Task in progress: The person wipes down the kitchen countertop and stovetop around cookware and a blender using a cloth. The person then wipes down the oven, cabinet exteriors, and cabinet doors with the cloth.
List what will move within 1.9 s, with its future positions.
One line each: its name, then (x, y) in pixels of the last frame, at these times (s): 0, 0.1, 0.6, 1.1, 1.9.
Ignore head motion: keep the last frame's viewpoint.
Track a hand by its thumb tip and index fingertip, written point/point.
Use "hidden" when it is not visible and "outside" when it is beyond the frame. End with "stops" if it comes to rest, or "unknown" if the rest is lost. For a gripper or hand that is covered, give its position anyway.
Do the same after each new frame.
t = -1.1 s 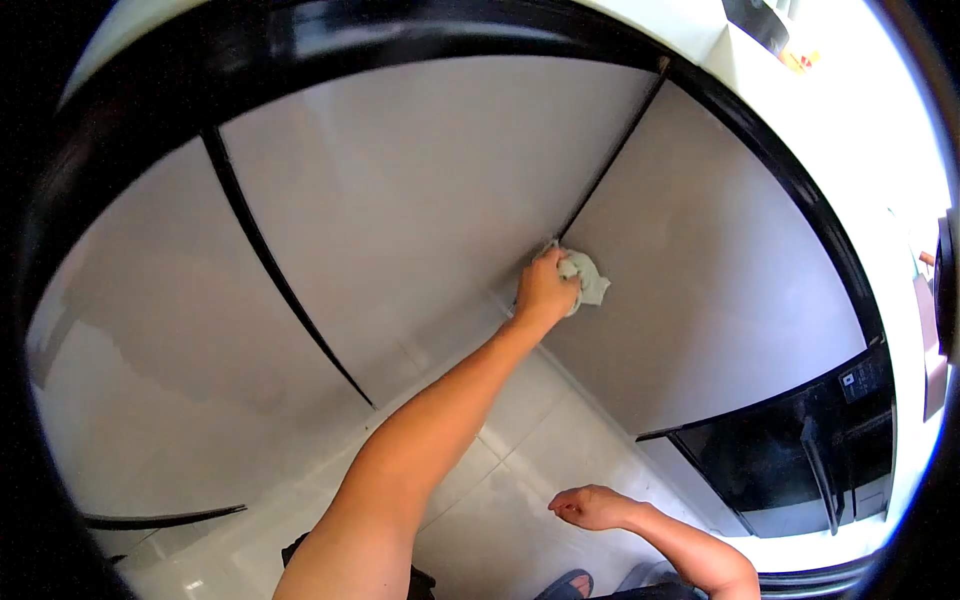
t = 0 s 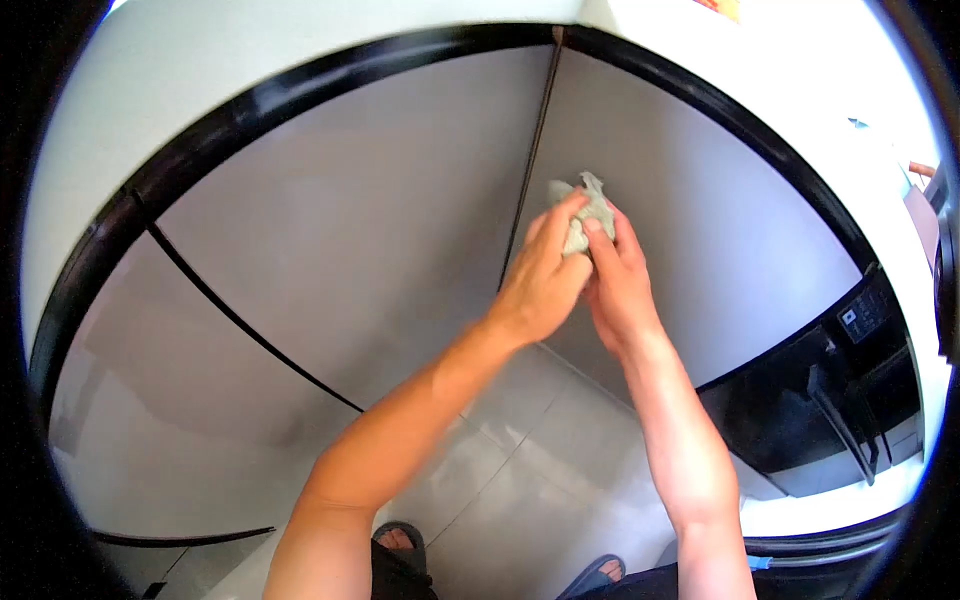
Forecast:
pale green cleaning cloth: (585, 214) (577, 231) (584, 175) (395, 280) (476, 348)
grey cabinet door with black trim: (375, 217) (375, 217) (375, 217) (375, 217) (399, 196)
left hand: (578, 254)/(580, 195) (574, 247)/(571, 190) (507, 221)/(511, 190) (318, 380)/(317, 334) (350, 403)/(270, 288)
right hand: (598, 215)/(592, 195) (600, 213)/(581, 200) (613, 177)/(605, 142) (428, 207)/(339, 121) (582, 247)/(369, 143)

